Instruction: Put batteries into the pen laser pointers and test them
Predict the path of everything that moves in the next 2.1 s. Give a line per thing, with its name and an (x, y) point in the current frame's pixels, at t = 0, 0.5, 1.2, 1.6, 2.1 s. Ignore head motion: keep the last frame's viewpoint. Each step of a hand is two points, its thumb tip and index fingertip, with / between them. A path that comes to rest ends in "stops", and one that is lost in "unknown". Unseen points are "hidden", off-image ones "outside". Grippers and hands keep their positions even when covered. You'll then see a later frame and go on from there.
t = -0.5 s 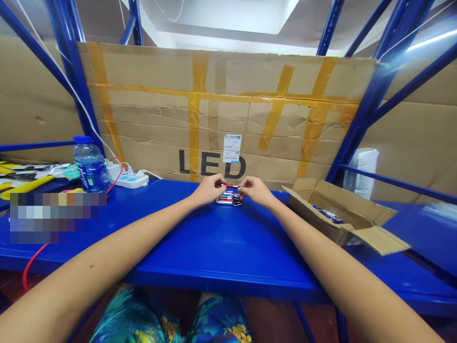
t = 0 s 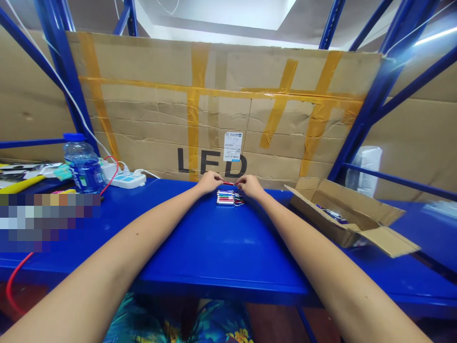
left hand: (223, 182)/(225, 183) (221, 188)/(222, 186) (222, 188)/(224, 189) (221, 184)/(223, 187) (197, 191)/(196, 191)
right hand: (240, 185)/(235, 186) (238, 190)/(233, 190) (239, 190)/(235, 192) (242, 186)/(239, 189) (257, 200)/(254, 198)

